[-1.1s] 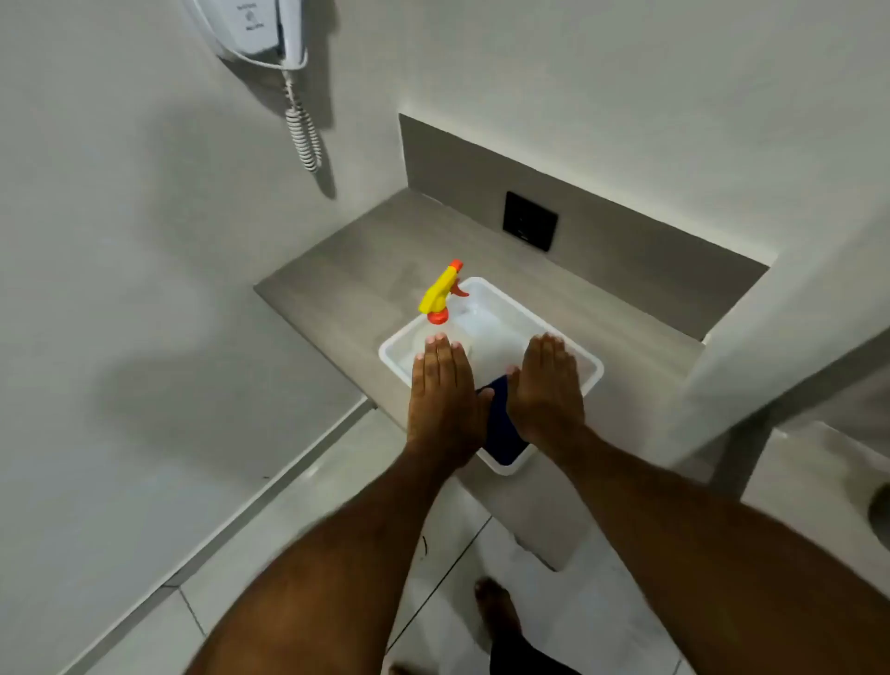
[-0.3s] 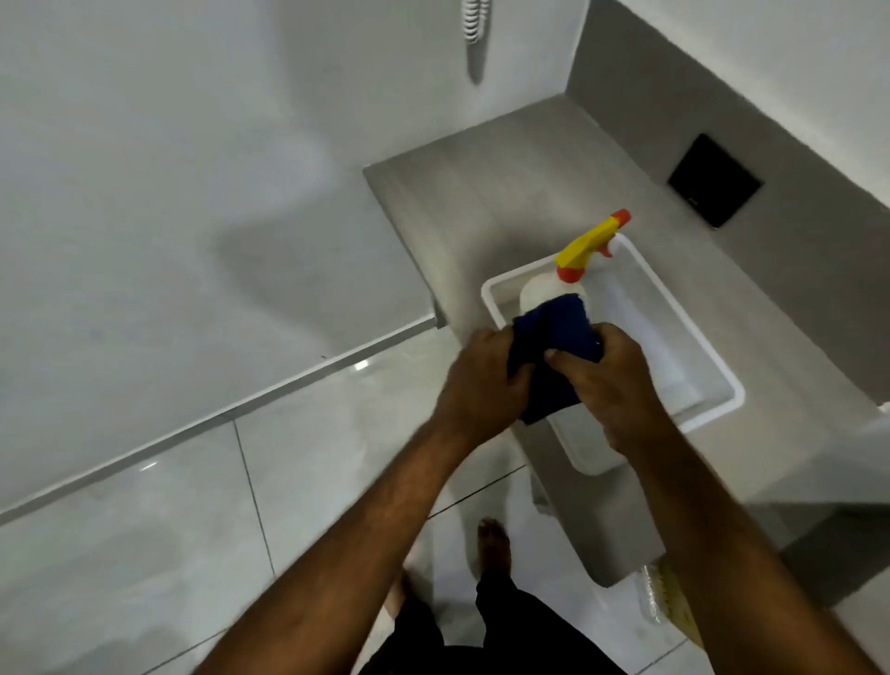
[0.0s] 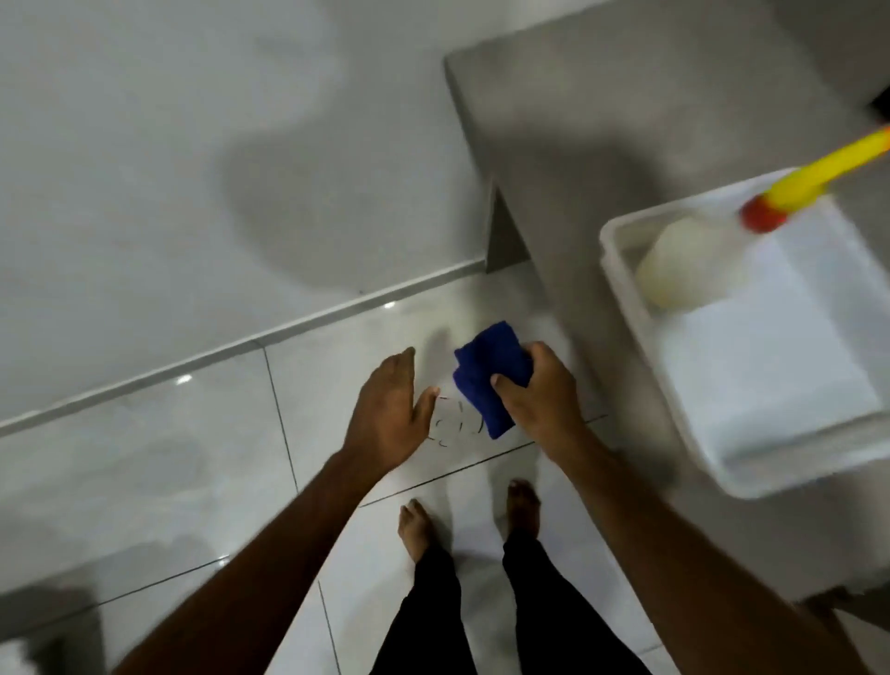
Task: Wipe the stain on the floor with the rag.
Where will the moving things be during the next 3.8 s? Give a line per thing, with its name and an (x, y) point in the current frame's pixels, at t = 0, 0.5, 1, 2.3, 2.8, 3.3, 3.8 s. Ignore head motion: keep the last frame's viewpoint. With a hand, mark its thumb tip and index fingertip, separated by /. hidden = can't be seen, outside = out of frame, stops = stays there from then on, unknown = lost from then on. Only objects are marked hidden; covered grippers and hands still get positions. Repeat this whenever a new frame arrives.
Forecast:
dark blue rag: (491, 376) (470, 439) (473, 426) (431, 457) (441, 466) (454, 441) (464, 439)
left hand: (433, 388)/(409, 353) (416, 442)/(400, 422) (416, 435)/(402, 416) (397, 429)/(384, 412) (397, 429)/(384, 411) (398, 428)/(385, 412) (434, 430)/(420, 411)
right hand: (494, 378)/(508, 359) (473, 442)/(472, 432) (461, 432)/(468, 410) (423, 472)/(419, 445) (449, 475)/(428, 468) (462, 454)/(443, 441) (473, 451)/(452, 438)

